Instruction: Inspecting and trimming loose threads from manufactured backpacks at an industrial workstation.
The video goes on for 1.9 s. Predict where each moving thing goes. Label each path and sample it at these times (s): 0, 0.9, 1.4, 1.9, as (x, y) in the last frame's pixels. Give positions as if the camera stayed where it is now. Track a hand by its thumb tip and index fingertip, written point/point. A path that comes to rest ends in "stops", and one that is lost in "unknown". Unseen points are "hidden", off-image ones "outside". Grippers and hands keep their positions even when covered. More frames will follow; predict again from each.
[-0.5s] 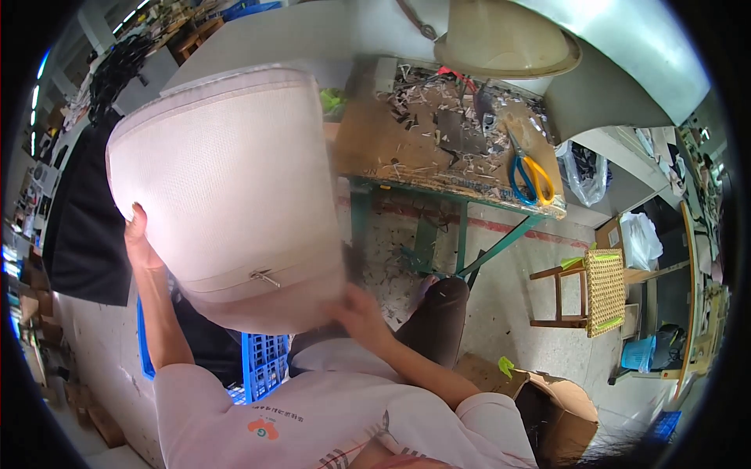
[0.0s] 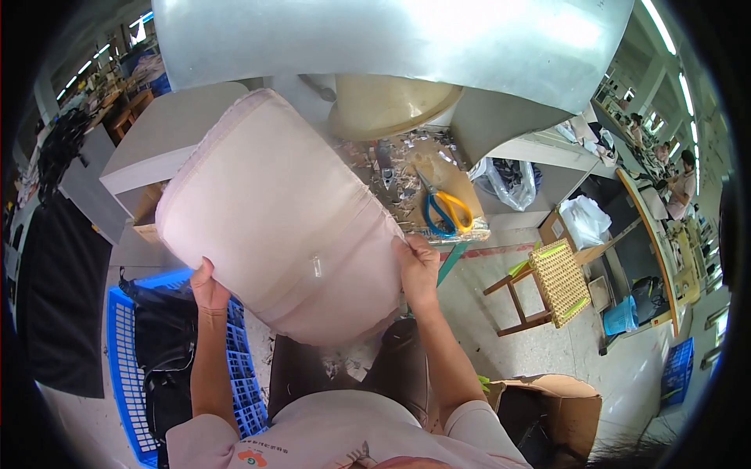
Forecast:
pale pink backpack: (282, 217) (299, 218) (296, 215) (248, 249)
left hand: (201, 261)/(212, 236) (225, 251)/(235, 231) (219, 248)/(230, 229) (186, 286)/(190, 265)
right hand: (396, 244)/(394, 245) (405, 231)/(408, 243) (397, 215)/(400, 226) (372, 244)/(373, 253)

